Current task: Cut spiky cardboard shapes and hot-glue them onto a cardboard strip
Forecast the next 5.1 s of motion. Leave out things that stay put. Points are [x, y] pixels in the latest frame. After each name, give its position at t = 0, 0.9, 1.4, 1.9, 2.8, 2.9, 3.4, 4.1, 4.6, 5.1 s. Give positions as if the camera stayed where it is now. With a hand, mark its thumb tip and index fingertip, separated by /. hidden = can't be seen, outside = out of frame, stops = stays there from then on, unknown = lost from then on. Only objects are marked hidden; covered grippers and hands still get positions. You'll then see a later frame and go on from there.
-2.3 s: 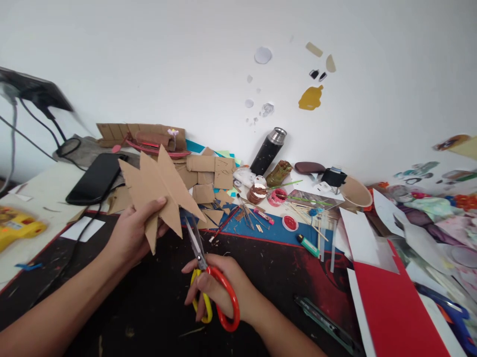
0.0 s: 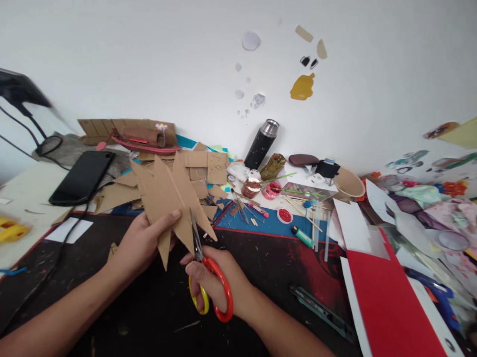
spiky cardboard cutout: [168, 202] [153, 194] [147, 191] [156, 192] [176, 201] [174, 202] [172, 199] [181, 209] [191, 217] [177, 204]
red and yellow scissors: [201, 262] [202, 265] [205, 261] [223, 241] [225, 242] [223, 242] [225, 239] [220, 247] [220, 253] [227, 240]
left hand: [186, 211]/[176, 228] [175, 204]/[164, 210] [168, 199]/[156, 202] [176, 201]/[168, 206] [191, 219]/[185, 221] [190, 219]/[187, 220] [188, 220]/[183, 218] [194, 237]/[179, 238] [204, 248]/[193, 249] [195, 228]/[184, 227]
right hand: [182, 263]/[181, 267] [174, 264]/[185, 274] [181, 259]/[185, 268] [213, 231]/[201, 241] [205, 233]/[205, 245] [205, 234]/[204, 245] [212, 230]/[207, 241] [195, 247]/[205, 246] [188, 251]/[201, 247] [209, 229]/[210, 237]

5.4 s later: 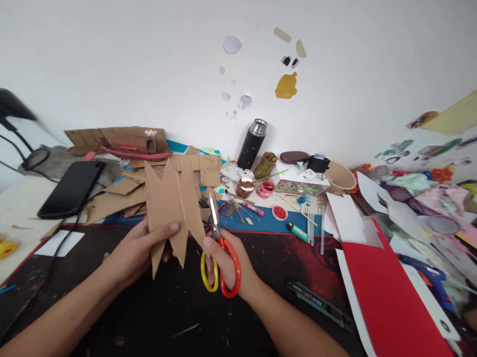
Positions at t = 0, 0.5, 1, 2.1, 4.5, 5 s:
spiky cardboard cutout: [171, 206] [159, 200] [172, 206] [193, 195] [105, 171] [123, 179]
red and yellow scissors: [217, 242] [214, 247] [216, 245] [224, 239] [197, 262] [188, 276]
left hand: [187, 228]/[177, 226] [180, 219]/[169, 220] [188, 225]/[177, 227] [187, 227]/[185, 237] [111, 188]/[107, 193] unknown
right hand: [199, 236]/[202, 245] [194, 243]/[197, 250] [198, 239]/[200, 246] [206, 231]/[210, 240] [170, 269]/[178, 263] [160, 299]/[188, 275]

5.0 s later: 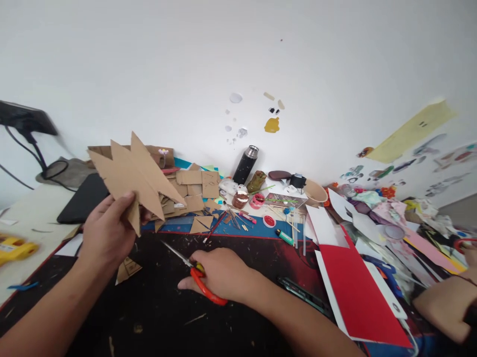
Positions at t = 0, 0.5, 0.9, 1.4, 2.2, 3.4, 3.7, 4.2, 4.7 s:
spiky cardboard cutout: [151, 187] [166, 193] [166, 194] [170, 199] [172, 201] [165, 206] [166, 208] [157, 204] [177, 203]
red and yellow scissors: [195, 273] [182, 282] stops
right hand: [172, 293]/[194, 273] [182, 282]/[185, 273] [204, 222]/[202, 234] [208, 226]/[208, 232] [210, 226]/[209, 237] [202, 231]/[202, 237] [203, 231]/[203, 240] [207, 226]/[205, 239] [205, 227]/[201, 241]

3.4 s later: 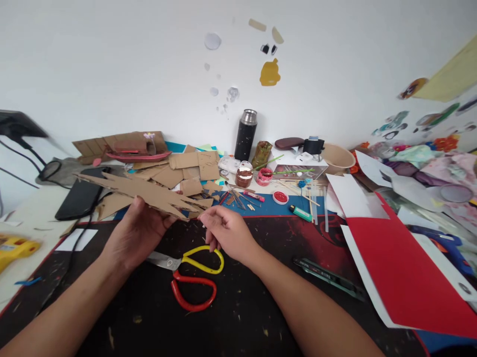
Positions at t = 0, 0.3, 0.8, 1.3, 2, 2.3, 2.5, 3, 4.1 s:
spiky cardboard cutout: [143, 191] [147, 193] [134, 190] [160, 187] [149, 195] [148, 197] [146, 191] [142, 192] [151, 197]
left hand: [146, 197]/[162, 180] [159, 205]/[171, 189] [165, 205]/[170, 194] [173, 203]/[169, 208] [137, 208]/[158, 178] [144, 207]/[167, 182] [143, 197]/[158, 177] [139, 184]/[150, 175] [149, 188]/[157, 178]
right hand: [197, 215]/[199, 222] [199, 215]/[200, 225] [202, 209]/[203, 224] [199, 211]/[199, 226] [199, 212]/[203, 230] [196, 215]/[202, 232] [198, 213]/[202, 230] [201, 208]/[204, 221] [200, 205]/[202, 223]

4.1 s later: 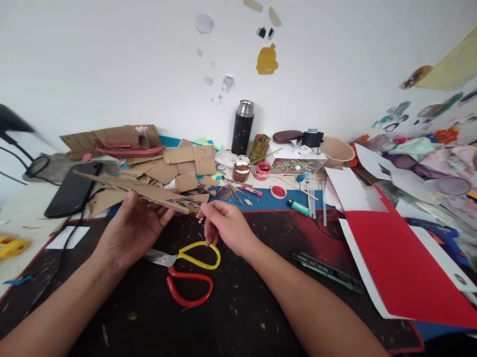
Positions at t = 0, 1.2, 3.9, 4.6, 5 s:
spiky cardboard cutout: [143, 192] [137, 188] outside [141, 195] [151, 204]
yellow hot glue gun: [9, 246] [9, 246] [109, 201] [208, 192] [213, 189]
left hand: [141, 183]/[150, 173] [128, 178]/[141, 167] outside [105, 189]/[136, 167] [120, 202]/[145, 180]
right hand: [196, 201]/[197, 218] [197, 199]/[199, 217] [129, 228]/[117, 212] [187, 222]/[180, 205] [189, 213]/[187, 217]

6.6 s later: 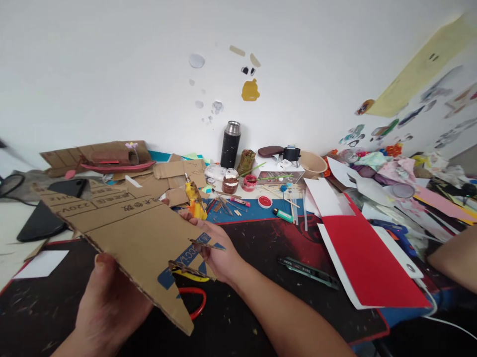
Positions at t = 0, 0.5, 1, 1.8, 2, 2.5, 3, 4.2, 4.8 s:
spiky cardboard cutout: [133, 238] [140, 242] [122, 225] [95, 201] [99, 205] [107, 207] stops
yellow hot glue gun: [196, 205] [201, 207] [213, 211] [194, 223] [191, 217] [196, 228] [198, 221] [181, 238] [195, 226]
left hand: [108, 248]/[123, 215] [116, 255]/[132, 221] unknown
right hand: [194, 220]/[183, 231] [197, 216]/[189, 226] [203, 214]/[191, 220] [186, 226]/[167, 242] [183, 217]/[167, 237] [187, 230]/[177, 255] [189, 224]/[178, 239] [184, 231]/[154, 262] [184, 223]/[175, 245]

